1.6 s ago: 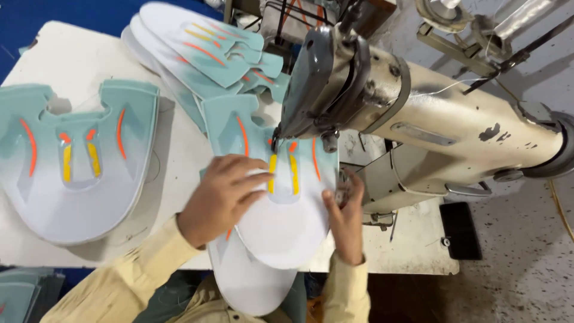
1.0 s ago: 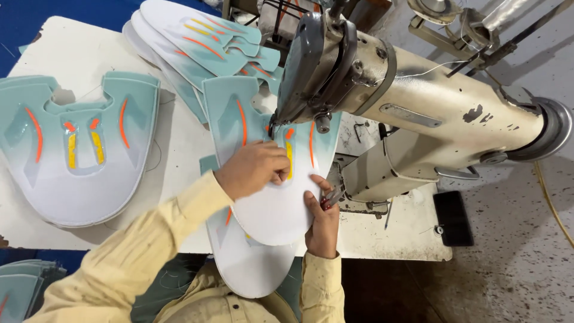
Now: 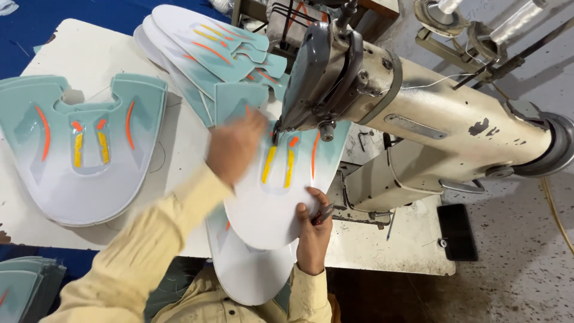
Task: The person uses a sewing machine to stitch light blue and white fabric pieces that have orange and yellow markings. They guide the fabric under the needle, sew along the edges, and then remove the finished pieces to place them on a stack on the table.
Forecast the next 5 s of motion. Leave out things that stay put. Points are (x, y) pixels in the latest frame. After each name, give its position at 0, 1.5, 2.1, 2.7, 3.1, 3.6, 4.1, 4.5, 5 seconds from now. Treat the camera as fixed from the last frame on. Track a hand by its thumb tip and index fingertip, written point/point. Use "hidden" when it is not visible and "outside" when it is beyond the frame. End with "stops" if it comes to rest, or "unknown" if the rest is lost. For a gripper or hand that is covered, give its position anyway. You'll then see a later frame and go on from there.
light blue and white fabric piece: (276, 166) (271, 159) (269, 144) (275, 141) (279, 149) (281, 157) (268, 171) (264, 153) (261, 132)
small thread snips: (323, 214) (345, 175) (339, 150) (336, 185) (324, 225) (308, 219) (333, 197) (340, 172) (328, 212)
left hand: (252, 132)/(260, 123) (252, 186)/(249, 167) (253, 159)/(253, 148) (239, 137)/(248, 133) (248, 167)/(255, 161) (258, 184)/(257, 167) (215, 179)/(214, 160) (215, 153)/(213, 136) (169, 150)/(185, 148)
right hand: (300, 205)/(307, 192) (325, 171)/(328, 159) (318, 150)/(318, 149) (313, 174)/(318, 167) (302, 212)/(305, 201) (294, 212)/(304, 194) (319, 191)/(326, 187) (320, 168)/(319, 168) (322, 224)/(319, 228)

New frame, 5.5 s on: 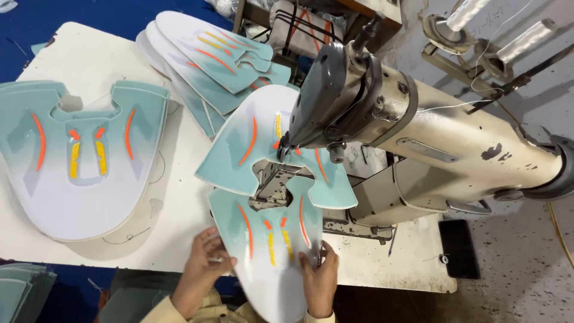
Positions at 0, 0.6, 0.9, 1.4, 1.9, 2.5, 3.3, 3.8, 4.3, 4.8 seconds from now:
light blue and white fabric piece: (267, 146) (267, 146) (267, 146) (267, 146) (267, 146) (270, 86) (206, 46) stops
light blue and white fabric piece: (272, 251) (276, 238) (279, 228) (280, 198) (284, 189) (284, 189) (283, 177) (282, 185) (282, 162) (285, 146)
small thread snips: (320, 256) (337, 248) (342, 240) (345, 212) hidden hidden (353, 191) (350, 190) (349, 172) (349, 169)
left hand: (236, 261)/(221, 232) (235, 215)/(240, 210) (237, 206)/(239, 205) (246, 175)/(247, 174) (189, 108)/(199, 104) (251, 90)/(257, 65) (256, 215)/(220, 174) (250, 215)/(246, 193) (261, 187)/(256, 166) (258, 154)/(259, 144)
right hand: (301, 254)/(317, 244) (306, 245)/(309, 229) (320, 232)/(317, 223) (323, 203)/(322, 192) (376, 160)/(367, 165) (319, 138)/(321, 123) (328, 183)/(333, 167) (324, 187)/(324, 173) (326, 167)/(325, 162) (328, 161)/(333, 153)

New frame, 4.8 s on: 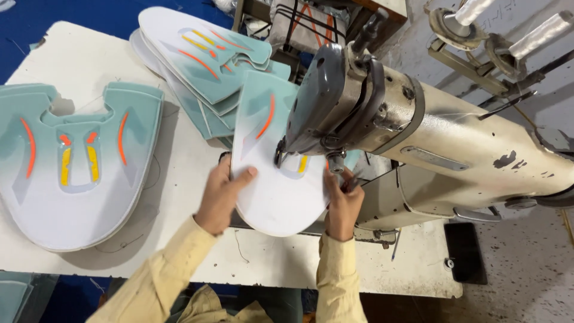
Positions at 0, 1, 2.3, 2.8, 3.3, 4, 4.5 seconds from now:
light blue and white fabric piece: (283, 161) (291, 191) (266, 162) stops
stack of blue and white fabric pieces: (77, 166) (77, 166) (77, 166) (81, 174) (78, 186) (255, 252) (236, 314)
small thread snips: (351, 184) (302, 263) hidden (198, 196) (184, 194) (315, 269) (327, 296)
left hand: (254, 171)/(255, 159) (258, 215)/(260, 192) (133, 157)/(118, 141) (81, 190)/(5, 184) (50, 209)/(26, 182) (218, 254)/(195, 216) (226, 274)/(221, 243)
right hand: (329, 175)/(334, 166) (284, 261)/(293, 235) (345, 211)/(336, 202) (182, 203)/(180, 186) (165, 208)/(171, 187) (305, 265)/(316, 247) (305, 285)/(315, 265)

